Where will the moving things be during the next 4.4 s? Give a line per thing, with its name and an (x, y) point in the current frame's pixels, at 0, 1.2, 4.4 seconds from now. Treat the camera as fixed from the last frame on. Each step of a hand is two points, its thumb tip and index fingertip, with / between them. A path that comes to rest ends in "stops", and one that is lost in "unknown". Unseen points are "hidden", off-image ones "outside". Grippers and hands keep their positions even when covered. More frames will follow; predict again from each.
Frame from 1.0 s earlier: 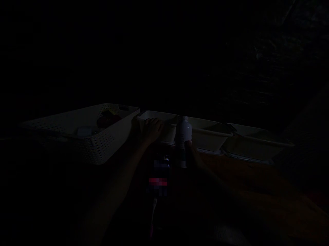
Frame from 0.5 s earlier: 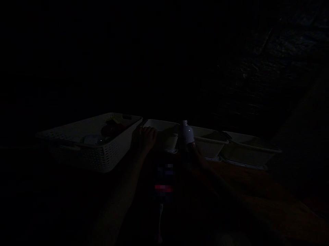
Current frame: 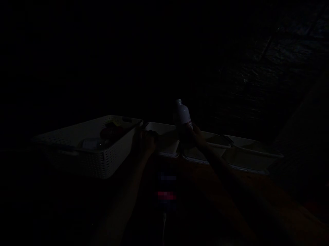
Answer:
white plastic bottle with teal label: (184, 122) (213, 119) hidden
left hand: (157, 137)/(157, 136) (163, 134)/(164, 131) (187, 146)/(190, 141)
right hand: (187, 126)/(184, 124) (221, 115)/(205, 119) unknown

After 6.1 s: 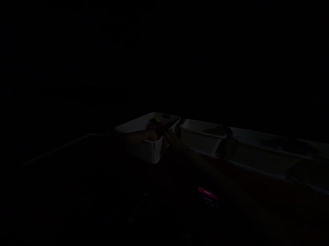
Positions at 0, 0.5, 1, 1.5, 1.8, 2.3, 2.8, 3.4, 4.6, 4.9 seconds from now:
small white charger with cable: hidden hidden (220, 140) (242, 139) (232, 146) (230, 149) (230, 150) (231, 151) (229, 153) (226, 153)
right hand: (167, 146)/(162, 131) (172, 145)/(165, 131) (235, 147)/(236, 129) (252, 149)/(252, 136) (241, 155)/(240, 138) (236, 157)/(240, 140) (235, 158)/(236, 143) stops

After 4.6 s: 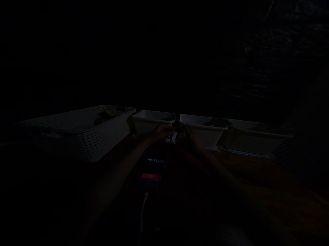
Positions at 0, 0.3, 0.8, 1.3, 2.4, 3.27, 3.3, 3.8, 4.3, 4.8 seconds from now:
left hand: (174, 133)/(175, 132) (175, 135)/(174, 134) (174, 133)/(173, 134) (174, 132)/(175, 133) (174, 132)/(178, 127) (177, 131)/(180, 123) (178, 131)/(180, 123) (178, 129)/(179, 127) (175, 136)/(176, 134) (174, 137)/(176, 135)

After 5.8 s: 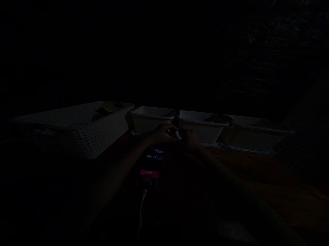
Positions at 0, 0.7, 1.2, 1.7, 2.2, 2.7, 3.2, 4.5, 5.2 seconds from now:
left hand: (177, 140)/(178, 131) (177, 140)/(177, 131) (177, 140)/(177, 131) (177, 134)/(173, 134) (176, 130)/(174, 129) (174, 133)/(176, 129) (174, 133)/(177, 130) (173, 129)/(177, 127) (173, 129)/(176, 127)
right hand: (175, 139)/(179, 136) (174, 139)/(178, 135) (174, 139)/(177, 135) (177, 137)/(178, 129) (176, 137)/(176, 133) (177, 137)/(176, 132) (178, 137)/(176, 131) (179, 135)/(180, 129) (177, 135)/(179, 127)

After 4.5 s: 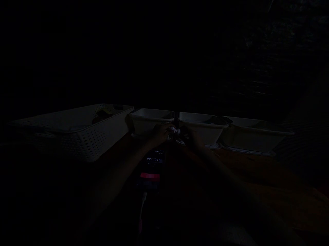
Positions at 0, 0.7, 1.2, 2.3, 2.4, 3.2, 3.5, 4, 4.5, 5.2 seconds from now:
right hand: (179, 137)/(179, 131) (176, 137)/(179, 129) (176, 138)/(178, 129) (177, 135)/(180, 138) (177, 136)/(180, 134) (174, 142)/(175, 135) (174, 141)/(176, 137) (175, 139)/(176, 135) (176, 138)/(180, 130) (177, 136)/(180, 136)

